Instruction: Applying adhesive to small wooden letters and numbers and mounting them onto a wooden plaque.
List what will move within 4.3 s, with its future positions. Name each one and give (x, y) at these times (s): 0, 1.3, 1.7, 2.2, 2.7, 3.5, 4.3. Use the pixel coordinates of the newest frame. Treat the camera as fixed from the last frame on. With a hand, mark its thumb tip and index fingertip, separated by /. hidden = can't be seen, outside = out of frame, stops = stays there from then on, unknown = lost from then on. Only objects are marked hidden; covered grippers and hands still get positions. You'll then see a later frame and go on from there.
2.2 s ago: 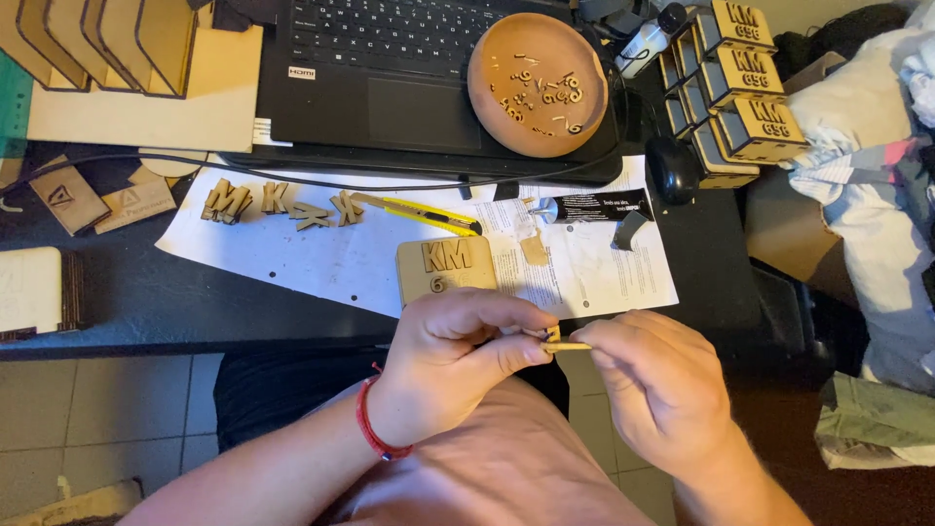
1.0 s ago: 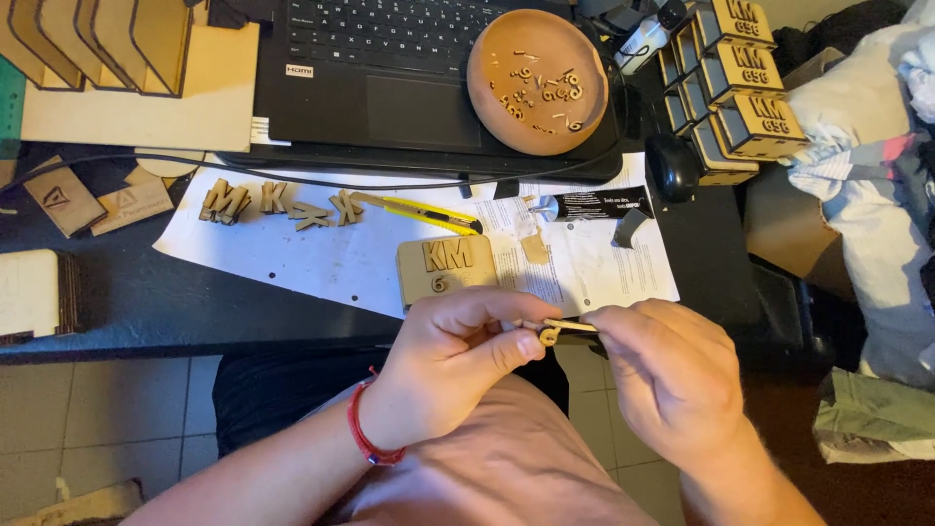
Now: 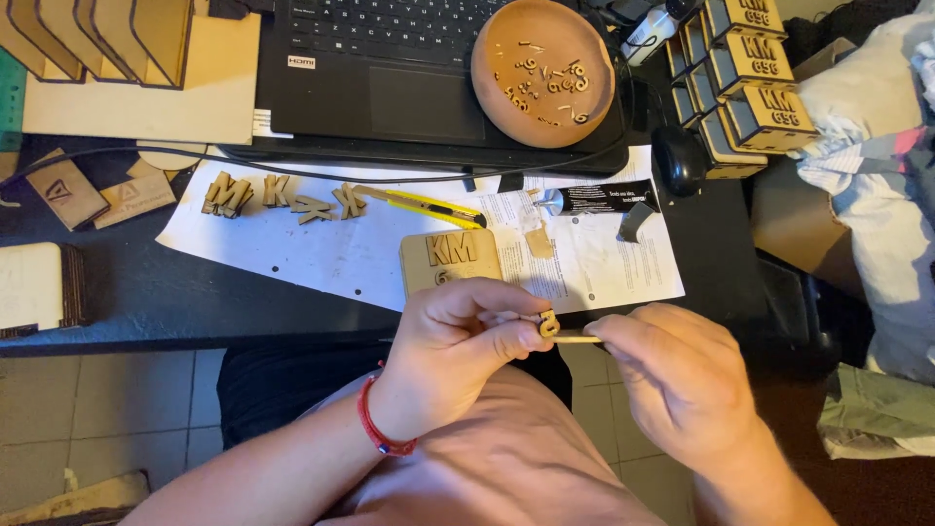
small wooden number 5: (548, 324) hidden hidden (461, 260) (462, 249) stops
thin wooden applicator stick: (579, 339) (498, 313) (483, 304) (484, 318) (483, 330) (480, 326) (476, 325)
left hand: (537, 336)/(538, 307) (460, 276)/(445, 281) (463, 273)/(446, 274) (445, 266)/(456, 256) (445, 259)/(456, 254) (441, 251)/(457, 250) (441, 247)/(457, 250)
right hand: (614, 341)/(596, 328) (514, 302)/(503, 303) (501, 293)/(493, 292) (502, 295)/(496, 301) (497, 323)/(494, 312) (484, 327)/(491, 308) (478, 324)/(491, 309)

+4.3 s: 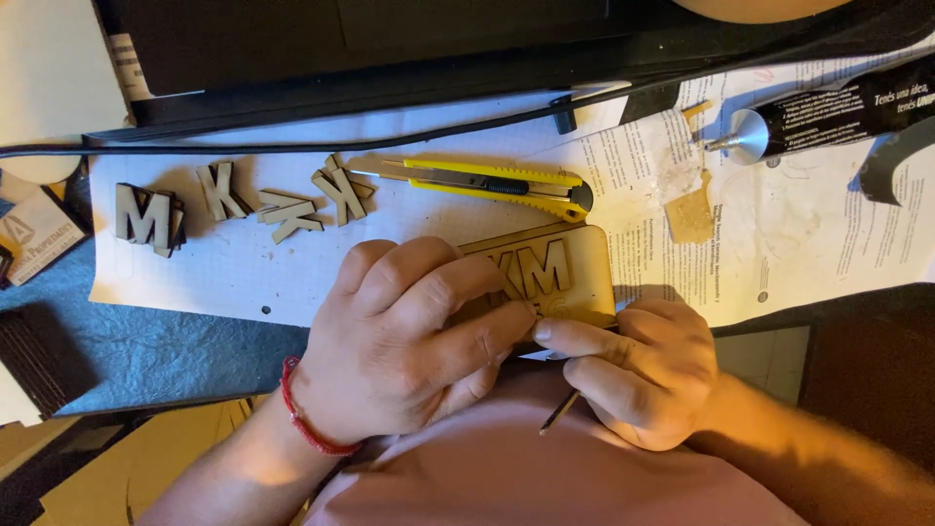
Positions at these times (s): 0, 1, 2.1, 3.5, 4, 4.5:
thin wooden applicator stick: (560, 412) (584, 427) (565, 416) (627, 431) (660, 421) (674, 401)
left hand: (498, 339)/(530, 311) (495, 340)/(532, 313) (489, 326)/(529, 309) (505, 418)/(542, 346) (512, 388)/(548, 340) (510, 384)/(545, 340)
right hand: (563, 425)/(583, 370) (582, 410)/(598, 379) (581, 394)/(587, 370) (629, 370)/(626, 388) (692, 415)/(651, 387) (710, 406)/(661, 382)

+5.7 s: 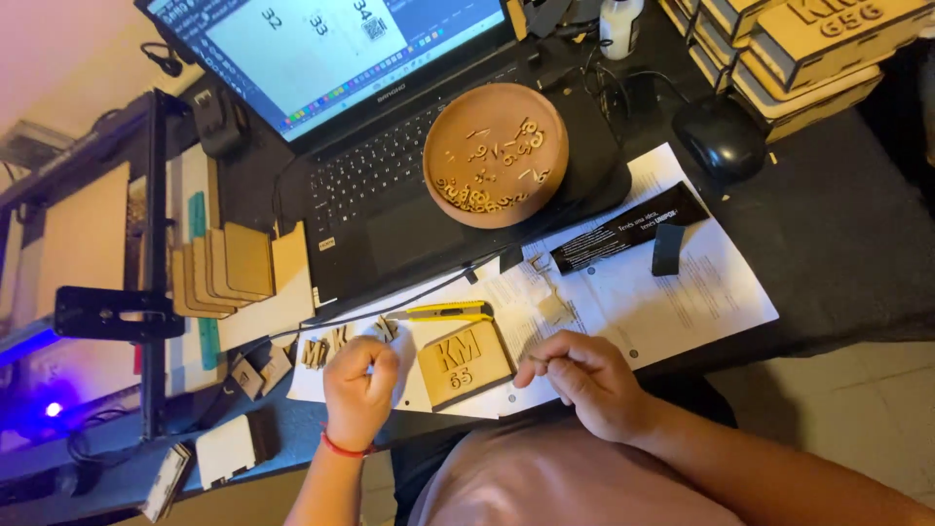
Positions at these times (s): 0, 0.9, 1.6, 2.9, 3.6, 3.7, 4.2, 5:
thin wooden applicator stick: hidden hidden hidden (528, 282) (534, 298) (540, 299) (536, 289) (537, 278)
left hand: (384, 353)/(392, 365) (495, 151)/(499, 154) (466, 175)/(469, 166) (490, 298)/(496, 288) (488, 313)/(488, 294) (486, 312)/(488, 295) (484, 300)/(493, 290) (483, 310)/(492, 290)
right hand: (551, 364)/(535, 378) (544, 367)/(521, 378) (552, 350)/(534, 364) (550, 294)/(545, 289) (563, 299)/(550, 305) (572, 303)/(554, 311) (554, 296)/(548, 290) (556, 290)/(550, 285)

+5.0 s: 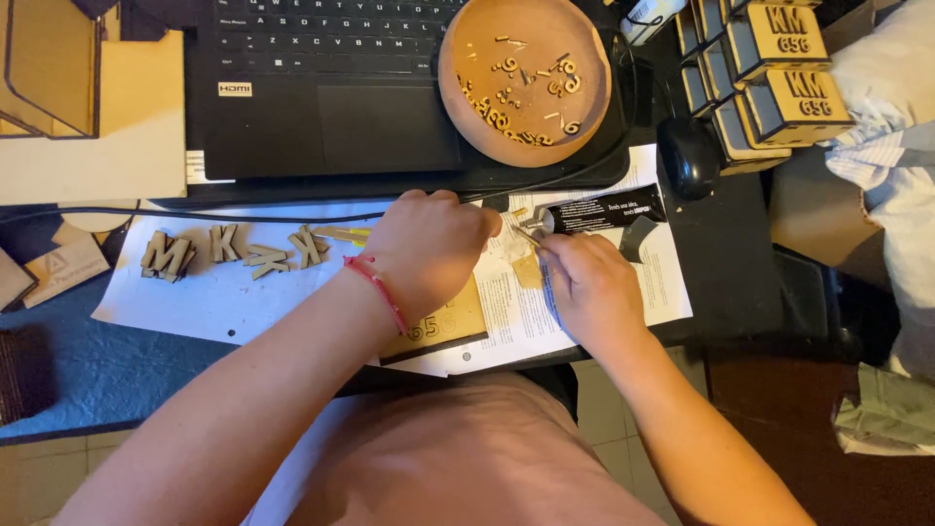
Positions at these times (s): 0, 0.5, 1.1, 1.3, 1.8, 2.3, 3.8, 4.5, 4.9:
thin wooden applicator stick: (527, 238) (520, 230) (517, 242) (517, 251) (590, 295) (596, 309) (599, 341) (611, 346) (606, 356)
small wooden number 6: hidden hidden hidden hidden (517, 240) (573, 302) (586, 326) (595, 336) (603, 351)
left hand: (465, 258)/(478, 238) (469, 266)/(473, 248) (463, 270)/(466, 250) (468, 259)/(474, 241) (514, 254)/(523, 238) (571, 318)/(584, 284) (572, 331)/(592, 304) (581, 346)/(602, 317) (584, 352)/(611, 331)
right hand: (548, 256)/(539, 249) (547, 256)/(533, 250) (549, 255)/(528, 253) (546, 254)/(528, 256) (606, 314)/(595, 303) (614, 323)/(612, 315) (632, 363)/(612, 346) (634, 363)/(618, 344) (639, 377)/(614, 364)

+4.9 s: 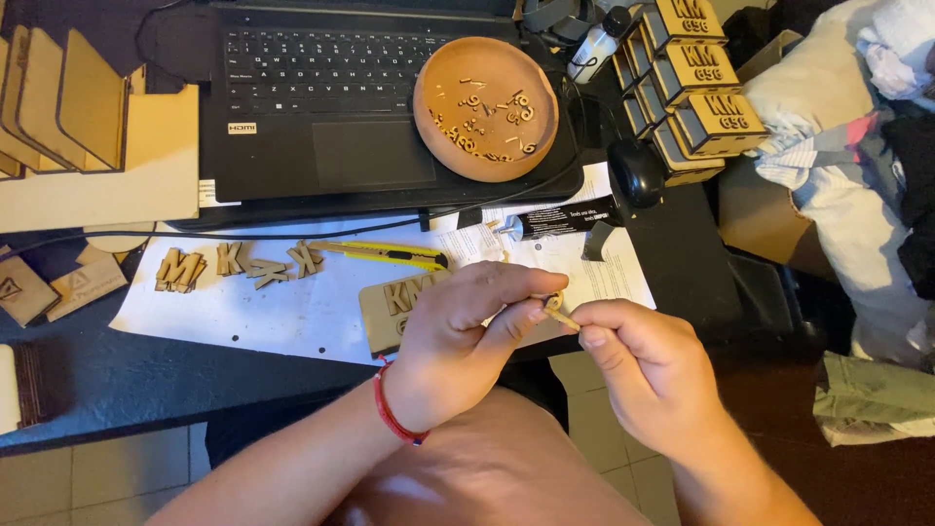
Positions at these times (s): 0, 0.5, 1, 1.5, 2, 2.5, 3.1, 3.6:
thin wooden applicator stick: (564, 319) (569, 320) (582, 316) (571, 328) (574, 327) (585, 311) (581, 320) (579, 302)
right hand: (591, 330)/(573, 328) (595, 330)/(570, 332) (615, 325)/(594, 325) (600, 340)/(581, 327) (605, 340)/(586, 324) (616, 325)/(602, 307) (615, 332)/(601, 318) (610, 314)/(602, 297)

